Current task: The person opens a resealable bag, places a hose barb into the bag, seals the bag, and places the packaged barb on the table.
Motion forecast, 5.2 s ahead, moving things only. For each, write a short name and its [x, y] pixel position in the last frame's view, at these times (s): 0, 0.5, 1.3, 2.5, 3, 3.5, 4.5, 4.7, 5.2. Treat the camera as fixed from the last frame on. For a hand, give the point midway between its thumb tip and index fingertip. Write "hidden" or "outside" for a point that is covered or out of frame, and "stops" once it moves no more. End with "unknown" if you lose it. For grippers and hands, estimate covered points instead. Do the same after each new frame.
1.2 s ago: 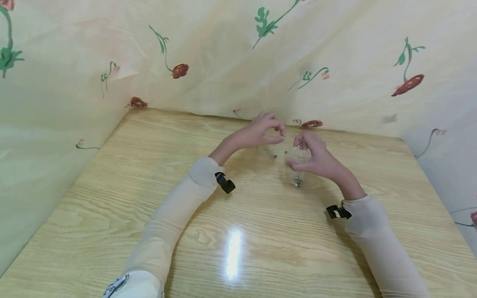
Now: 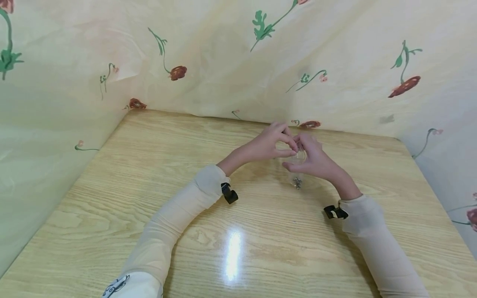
left hand: [303, 154] [301, 148] [288, 145] [285, 154] [284, 156] [283, 157] [279, 158] stops

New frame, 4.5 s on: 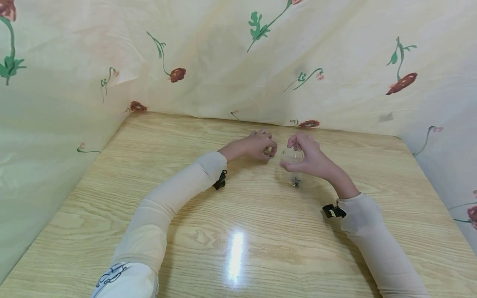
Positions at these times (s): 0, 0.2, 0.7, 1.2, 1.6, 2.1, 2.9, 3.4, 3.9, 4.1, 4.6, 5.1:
small metal nut: [271, 156] [269, 157] [268, 158] [268, 158] [268, 158] [268, 158] [270, 152] [276, 143] [283, 141] [284, 143] [288, 148] [290, 150]
left hand: [277, 157] [276, 157] [275, 159] [274, 159] [274, 159] [274, 159] [277, 152] [283, 143] [289, 141] [290, 142] [295, 148] [297, 150]

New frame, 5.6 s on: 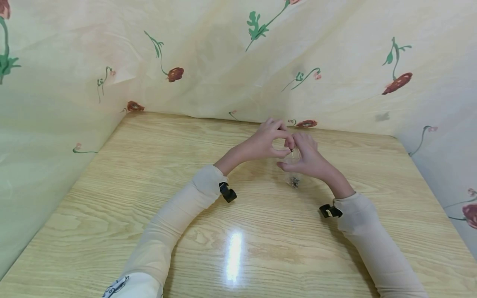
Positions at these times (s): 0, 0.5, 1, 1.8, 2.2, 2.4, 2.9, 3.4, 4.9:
left hand: [298, 150] [299, 150] [297, 148] [292, 141] [292, 145] [291, 148] [291, 152] [290, 154] [281, 156]

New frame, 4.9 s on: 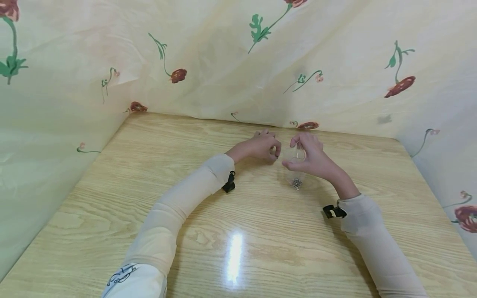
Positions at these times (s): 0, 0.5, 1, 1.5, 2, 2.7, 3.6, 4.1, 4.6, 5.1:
clear resealable plastic bag: [295, 161] [295, 162] [294, 162] [294, 161] [292, 160] [285, 157] stops
small metal nut: [277, 157] [277, 157] [275, 157] [271, 156] [270, 146] [272, 139] [285, 146] [287, 147] [289, 149] hidden
left hand: [283, 158] [283, 158] [281, 159] [278, 158] [278, 147] [278, 140] [291, 146] [293, 147] [295, 149] [297, 148]
right hand: [296, 155] [295, 156] [295, 156] [294, 156] [290, 155] [285, 152] stops

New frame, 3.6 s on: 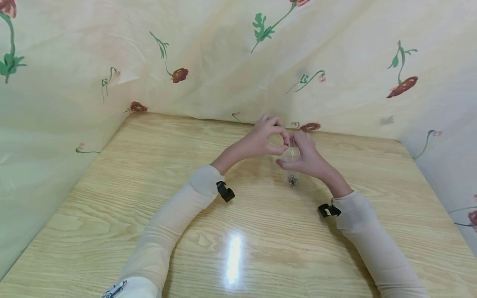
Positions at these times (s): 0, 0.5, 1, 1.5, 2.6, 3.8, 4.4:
left hand: [294, 147] [295, 147] [298, 150] [299, 149] [290, 141] [268, 144] [266, 147]

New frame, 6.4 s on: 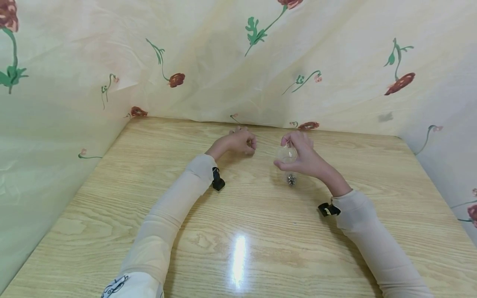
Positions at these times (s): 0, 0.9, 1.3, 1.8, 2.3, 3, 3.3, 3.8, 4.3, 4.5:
small metal nut: [254, 149] [267, 140] [271, 140] [272, 139] [276, 137] [286, 145] [287, 147] [288, 150] stops
left hand: [261, 151] [274, 141] [277, 141] [278, 139] [282, 138] [292, 145] [293, 147] [295, 151] stops

